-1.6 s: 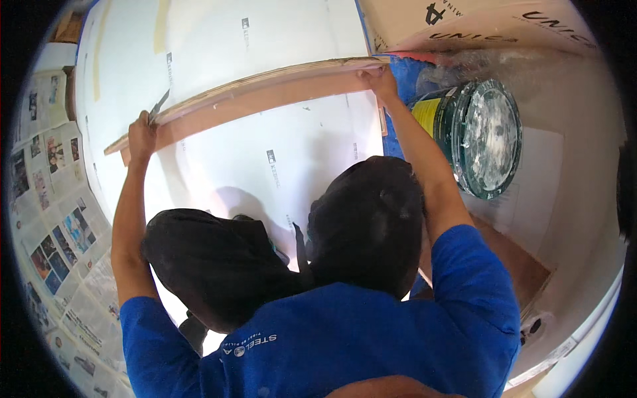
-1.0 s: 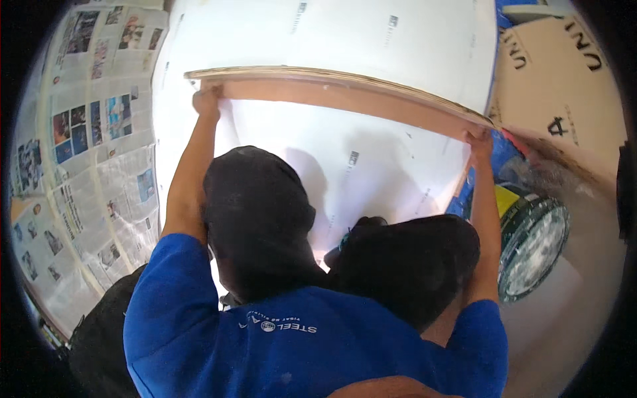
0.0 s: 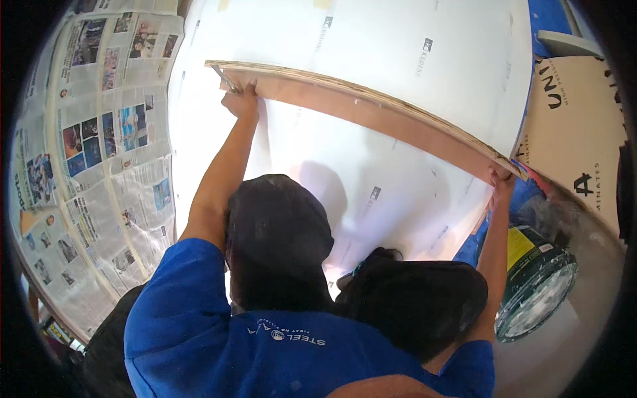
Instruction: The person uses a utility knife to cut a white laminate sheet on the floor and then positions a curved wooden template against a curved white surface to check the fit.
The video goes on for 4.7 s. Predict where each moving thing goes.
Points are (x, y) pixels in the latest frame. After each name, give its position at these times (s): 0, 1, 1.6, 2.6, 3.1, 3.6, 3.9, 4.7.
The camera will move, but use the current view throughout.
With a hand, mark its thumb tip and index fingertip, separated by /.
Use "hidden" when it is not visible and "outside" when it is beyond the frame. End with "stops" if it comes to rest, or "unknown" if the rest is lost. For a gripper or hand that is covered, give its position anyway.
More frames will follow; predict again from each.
long plywood straightedge: (376, 109) (370, 110) (382, 119) (377, 110) (381, 120) (377, 125) (362, 141) (357, 116)
utility knife: (228, 81) (227, 79) (224, 90) (221, 78) (227, 91) (216, 99) (188, 101) (202, 82)
left hand: (252, 80)/(240, 90) (251, 80)/(246, 90) (240, 81)/(234, 93) (243, 79)/(235, 88) (244, 89)/(242, 94) (230, 99)/(228, 97) (191, 93)/(193, 98) (217, 83)/(216, 81)
right hand: (489, 168)/(505, 157) (488, 171)/(503, 161) (487, 170)/(500, 161) (487, 160)/(494, 152) (488, 171)/(498, 165) (488, 178)/(496, 171) (488, 189)/(497, 180) (490, 188)/(498, 182)

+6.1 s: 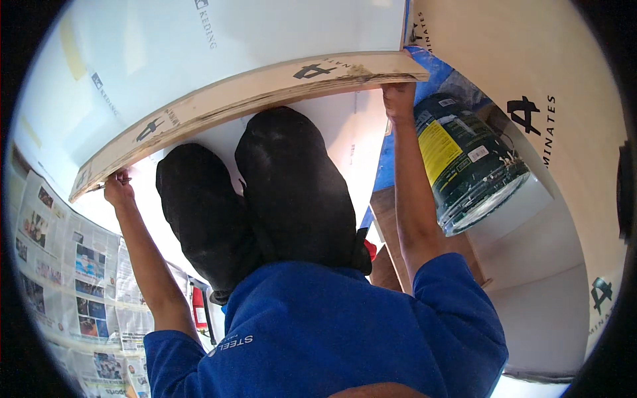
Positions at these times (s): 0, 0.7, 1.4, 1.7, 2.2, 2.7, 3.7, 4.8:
long plywood straightedge: (244, 93) (234, 97) (210, 100) (211, 100) (204, 109) (198, 103) (238, 98) (241, 93)
right hand: (376, 74)/(394, 56) (380, 76)/(388, 63) (383, 72)/(397, 56) (385, 77)/(399, 61) (390, 76)/(397, 63) (389, 75)/(401, 59) (389, 77)/(399, 67) (382, 66)/(400, 60)

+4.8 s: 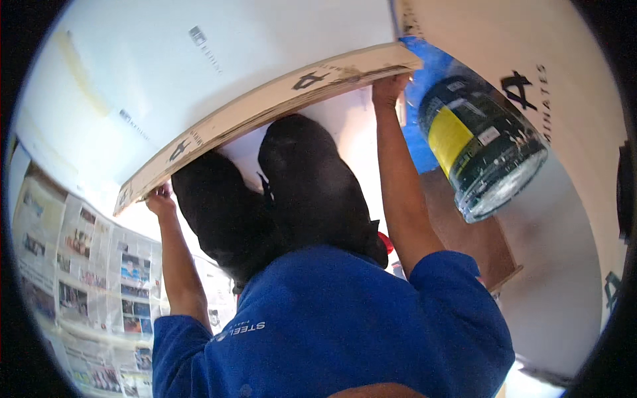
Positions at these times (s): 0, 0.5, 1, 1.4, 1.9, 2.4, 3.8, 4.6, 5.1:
long plywood straightedge: (257, 105) (244, 116) (240, 118) (241, 111) (258, 94) (268, 101) (252, 97) (260, 97) (268, 95)
utility knife: hidden (148, 197) (149, 197) (150, 197) (201, 105) (370, 39) (177, 141) (304, 55) (382, 44)
left hand: (148, 184)/(154, 182) (151, 184)/(153, 185) (152, 185)/(153, 188) (149, 193)/(151, 191) (184, 158)/(179, 127) (347, 52)/(365, 30) (162, 150)/(178, 131) (294, 61)/(299, 50) (368, 58)/(388, 41)
right hand: (383, 60)/(400, 51) (316, 93)/(336, 71) (323, 88)/(328, 73) (320, 86)/(325, 69) (294, 86)/(318, 55) (292, 84)/(334, 51) (302, 78)/(319, 56) (290, 79)/(332, 50) (291, 83)/(326, 49)

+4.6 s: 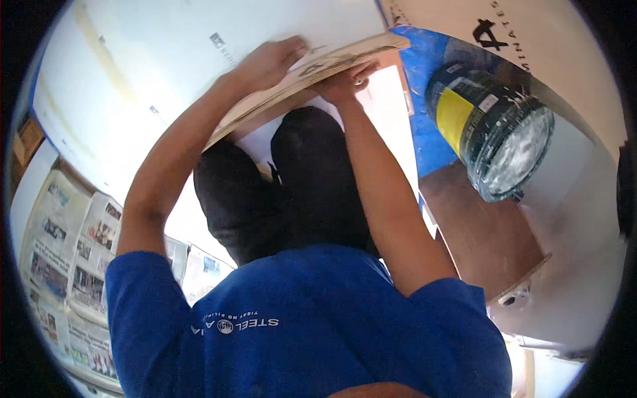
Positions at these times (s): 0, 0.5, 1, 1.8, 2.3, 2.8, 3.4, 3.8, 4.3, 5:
long plywood straightedge: (279, 97) (287, 96) (281, 99) (267, 105) (271, 109) (270, 108) (289, 97) (292, 95) (288, 97) (269, 102)
utility knife: (310, 50) (378, 36) (338, 53) (201, 131) (179, 150) (149, 178) (354, 38) (371, 35) (353, 46) (209, 115)
left hand: (301, 54)/(305, 46) (367, 50)/(383, 33) (325, 67)/(343, 47) (186, 141)/(203, 126) (165, 165)/(178, 145) (142, 188)/(151, 171) (337, 52)/(358, 31) (361, 51)/(378, 33) (340, 59)/(361, 40) (191, 140)/(206, 110)
right hand: (306, 80)/(341, 52) (308, 85)/(336, 53) (310, 83)/(325, 57) (321, 82)/(329, 64) (336, 79)/(341, 67) (346, 76)/(347, 65) (313, 88)/(328, 61) (306, 87)/(323, 57) (310, 83)/(331, 52) (318, 78)/(346, 57)

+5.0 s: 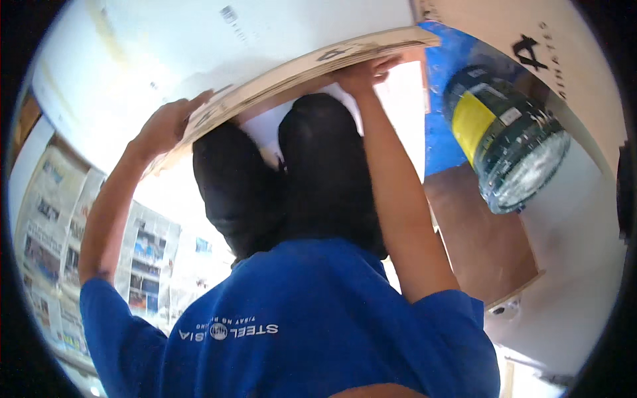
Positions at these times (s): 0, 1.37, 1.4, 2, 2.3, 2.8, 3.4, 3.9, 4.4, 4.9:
long plywood straightedge: (281, 84) (283, 80) (283, 79) (311, 81) (304, 80) (286, 79) (294, 74) (309, 81) (295, 77) (312, 80)
utility knife: (215, 94) (206, 108) (202, 109) (413, 28) (413, 31) (293, 60) (404, 16) (418, 29) (397, 32) (420, 29)
left hand: (193, 120)/(212, 88) (197, 116)/(218, 97) (188, 122)/(209, 103) (395, 39)/(417, 26) (405, 43)/(411, 37) (274, 74)/(295, 58) (389, 31)/(401, 12) (424, 35)/(401, 38) (385, 45)/(391, 33) (421, 38)/(399, 37)
right hand: (336, 64)/(368, 46) (330, 70)/(348, 46) (329, 71)/(348, 47) (329, 67)/(348, 41) (337, 63)/(358, 45) (327, 69)/(348, 45) (317, 71)/(344, 38) (322, 65)/(347, 40) (326, 62)/(347, 38) (324, 68)/(344, 42)

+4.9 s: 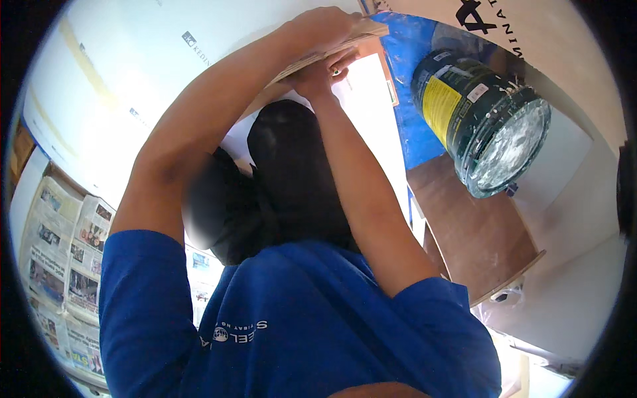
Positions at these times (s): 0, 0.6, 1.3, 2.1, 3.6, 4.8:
long plywood straightedge: (274, 88) (256, 91) (251, 89) (250, 96) (250, 100) (242, 107)
utility knife: (362, 18) (321, 34) (214, 101) (168, 145) (174, 139) (132, 181)
left hand: (363, 26)/(344, 30) (310, 52)/(325, 32) (191, 118)/(213, 97) (151, 161)/(167, 139) (169, 141)/(170, 138) (134, 178)/(133, 182)
right hand: (283, 74)/(300, 46) (286, 70)/(301, 41) (293, 70)/(307, 49) (305, 72)/(314, 52) (308, 70)/(314, 54) (315, 68)/(319, 55)

